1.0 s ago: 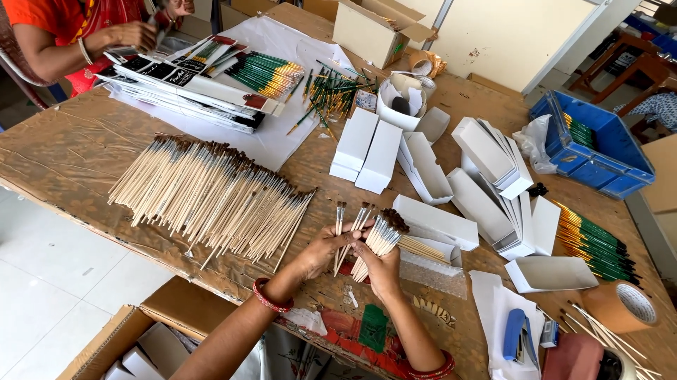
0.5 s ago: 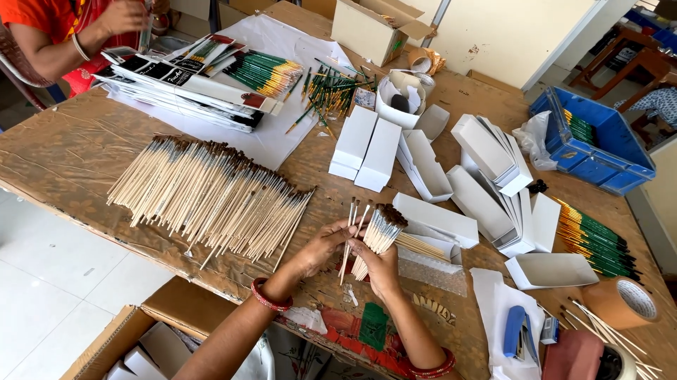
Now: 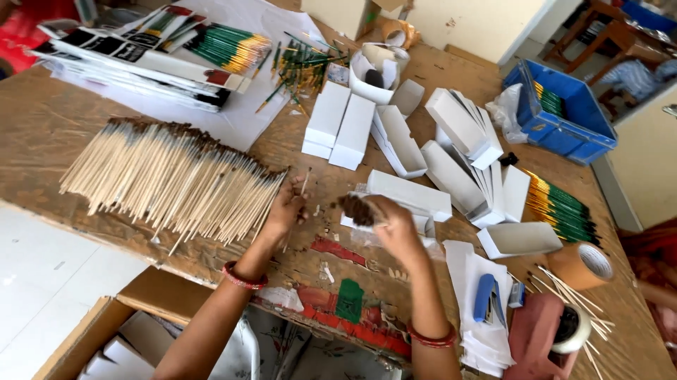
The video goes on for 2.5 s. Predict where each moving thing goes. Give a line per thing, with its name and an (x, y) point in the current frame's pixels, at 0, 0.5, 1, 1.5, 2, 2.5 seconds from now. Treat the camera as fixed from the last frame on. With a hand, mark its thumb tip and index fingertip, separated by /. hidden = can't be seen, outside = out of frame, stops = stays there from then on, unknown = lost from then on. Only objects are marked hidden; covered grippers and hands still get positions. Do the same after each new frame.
bunch of wooden paintbrushes: (363, 212) (381, 216) (374, 214) (378, 223) (424, 225) (424, 225)
bunch of wooden paintbrushes: (252, 205) (252, 205) (267, 196) (322, 159) (350, 206) (347, 207)
left hand: (308, 200)/(308, 183) (273, 200)/(219, 180) (277, 199)/(262, 190) (311, 186)/(305, 175) (358, 225)/(367, 214) (359, 218)/(360, 208)
right hand: (366, 224)/(362, 207) (393, 216)/(392, 204) (392, 212)/(384, 206) (393, 213)/(385, 209) (370, 211)/(372, 191) (370, 210)/(372, 196)

